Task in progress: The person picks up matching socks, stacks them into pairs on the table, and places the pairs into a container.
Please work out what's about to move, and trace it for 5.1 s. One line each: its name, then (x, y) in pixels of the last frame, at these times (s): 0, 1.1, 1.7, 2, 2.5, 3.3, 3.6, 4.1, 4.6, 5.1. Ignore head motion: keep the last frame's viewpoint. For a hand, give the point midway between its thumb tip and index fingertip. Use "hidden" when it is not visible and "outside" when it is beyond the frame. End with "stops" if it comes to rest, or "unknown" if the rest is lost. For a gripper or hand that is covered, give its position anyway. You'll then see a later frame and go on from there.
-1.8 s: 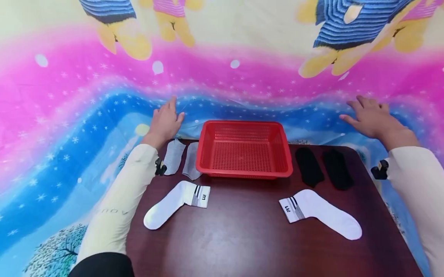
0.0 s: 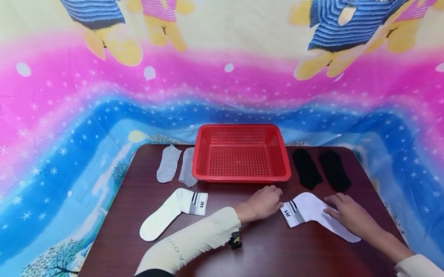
white sock with black stripes: (318, 211) (319, 213) (319, 213) (309, 212) (294, 210) (264, 206) (259, 208) (256, 210) stops
left hand: (284, 201) (295, 208) (292, 208) (284, 206) (266, 206) (237, 202) (231, 205) (228, 208) (229, 207) (231, 206)
right hand: (328, 207) (337, 216) (334, 214) (326, 212) (309, 207) (281, 204) (275, 205) (273, 207) (274, 209) (272, 216)

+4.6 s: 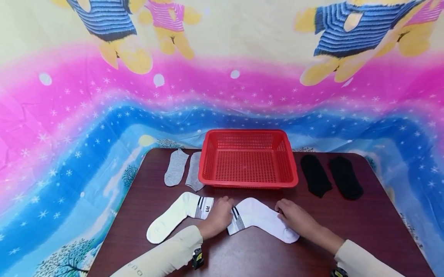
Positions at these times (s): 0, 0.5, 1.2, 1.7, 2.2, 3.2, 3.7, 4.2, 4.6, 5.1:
white sock with black stripes: (262, 216) (261, 215) (261, 215) (259, 215) (260, 216) (266, 224) (265, 223) (260, 220) stops
left hand: (234, 211) (237, 210) (241, 230) (240, 226) (238, 227) (238, 222) (236, 206) (235, 202) (236, 204) (234, 206)
right hand: (280, 215) (278, 222) (282, 238) (286, 231) (290, 230) (300, 230) (294, 214) (286, 210) stops

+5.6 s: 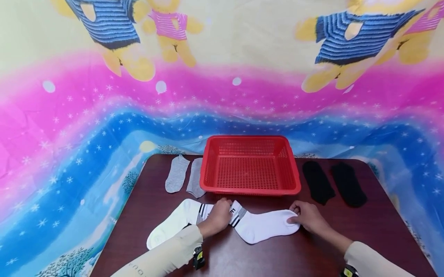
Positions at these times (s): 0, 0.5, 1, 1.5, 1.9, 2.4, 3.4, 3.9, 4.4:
white sock with black stripes: (261, 227) (260, 226) (259, 226) (272, 214) stops
left hand: (233, 213) (232, 211) (231, 215) (228, 216) (207, 217) (165, 228) (154, 233) (157, 236) (162, 231)
right hand: (291, 218) (292, 218) (292, 218) (287, 214) (251, 212) (221, 211) (205, 214) (203, 214) (211, 215)

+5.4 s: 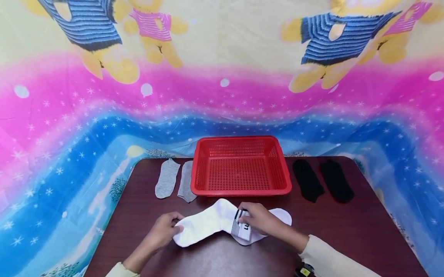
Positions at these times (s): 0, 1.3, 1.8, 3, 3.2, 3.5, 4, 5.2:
white sock with black stripes: (212, 220) (249, 240) (257, 248) (258, 252) (257, 252) (257, 252) (257, 252) (260, 246)
left hand: (186, 227) (219, 243) (227, 250) (230, 249) (235, 260) (235, 273) (231, 272) (228, 257)
right hand: (240, 219) (282, 246) (291, 256) (290, 256) (284, 260) outside (282, 275) (297, 257)

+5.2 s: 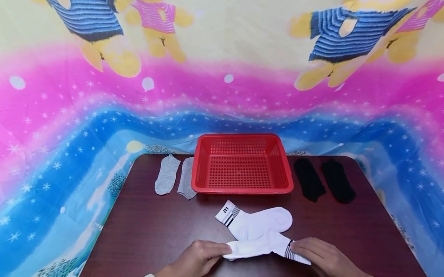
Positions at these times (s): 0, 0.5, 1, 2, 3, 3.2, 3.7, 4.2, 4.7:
white sock with black stripes: (262, 245) (259, 243) (261, 252) (262, 254) (259, 257) stops
left hand: (229, 256) (225, 240) (226, 245) (225, 246) (224, 247) (224, 248) (225, 247) (223, 245) (246, 242)
right hand: (300, 258) (298, 239) (298, 236) (294, 241) (289, 244) (290, 244) (290, 243) (292, 244) (282, 241)

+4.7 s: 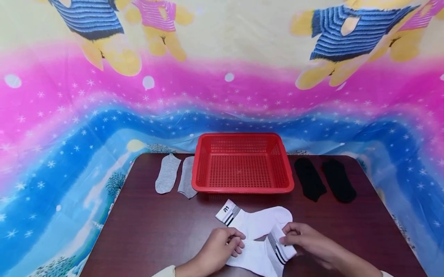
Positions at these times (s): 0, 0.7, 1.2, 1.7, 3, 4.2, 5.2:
white sock with black stripes: (262, 259) (258, 260) (251, 256) (255, 254) (254, 239) (256, 223) (256, 223)
left hand: (246, 241) (261, 239) (250, 244) (247, 241) (222, 224) (226, 210) (226, 211)
right hand: (283, 241) (256, 239) (263, 242) (268, 241) (291, 233) (287, 214) (287, 212)

